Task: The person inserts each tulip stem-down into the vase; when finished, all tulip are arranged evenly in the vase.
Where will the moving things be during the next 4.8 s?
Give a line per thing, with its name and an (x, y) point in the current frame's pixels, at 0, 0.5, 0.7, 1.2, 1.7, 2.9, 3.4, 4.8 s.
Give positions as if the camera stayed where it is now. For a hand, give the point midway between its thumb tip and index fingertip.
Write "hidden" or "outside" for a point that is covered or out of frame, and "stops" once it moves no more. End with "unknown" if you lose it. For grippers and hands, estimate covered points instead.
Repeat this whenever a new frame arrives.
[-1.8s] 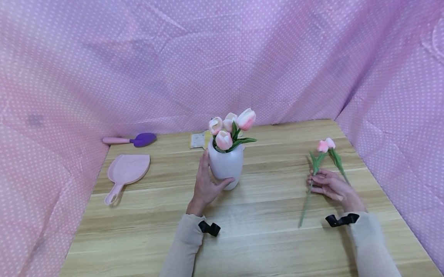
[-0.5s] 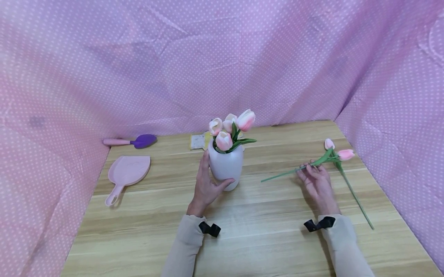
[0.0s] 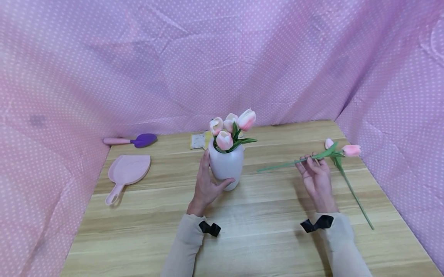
pink tulip with green stem: (314, 158) (316, 147) (316, 143) (309, 134) (304, 132) (298, 128) (291, 129) (271, 136)
right hand: (311, 158) (313, 147) (312, 142) (301, 134) (292, 132) (278, 131) (265, 136) (256, 139)

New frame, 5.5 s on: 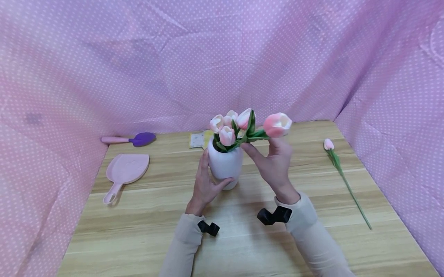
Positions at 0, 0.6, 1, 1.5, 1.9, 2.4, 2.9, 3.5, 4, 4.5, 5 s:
pink tulip with green stem: (255, 135) (248, 133) (246, 133) stops
right hand: (244, 136) (237, 142) (235, 143) (235, 144) (251, 140) (293, 131) (328, 131) (346, 138) (344, 155) (345, 168) (344, 173)

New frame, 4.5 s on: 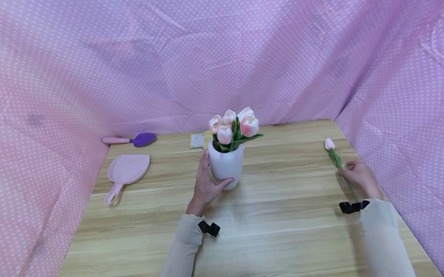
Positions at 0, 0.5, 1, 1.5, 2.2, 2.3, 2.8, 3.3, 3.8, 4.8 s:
pale pink tulip with green stem: (345, 176) (345, 176) (345, 176) (344, 177) (337, 176) (337, 176) (334, 175) (329, 171) (326, 166) (326, 142)
right hand: (346, 168) (345, 173) (345, 174) (344, 179) (336, 177) (335, 177) (334, 175) (330, 172) (328, 166) (326, 141)

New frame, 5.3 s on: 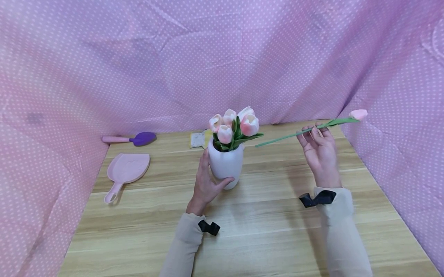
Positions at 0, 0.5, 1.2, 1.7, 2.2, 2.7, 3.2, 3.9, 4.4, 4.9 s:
pale pink tulip with green stem: (318, 127) (309, 115) (302, 108) (296, 105) (291, 104) (281, 105) (274, 108) (266, 109) (266, 106) (261, 104)
right hand: (316, 126) (306, 113) (296, 106) (288, 105) (281, 105) (266, 110) (256, 118) (249, 125) (269, 99) (260, 106)

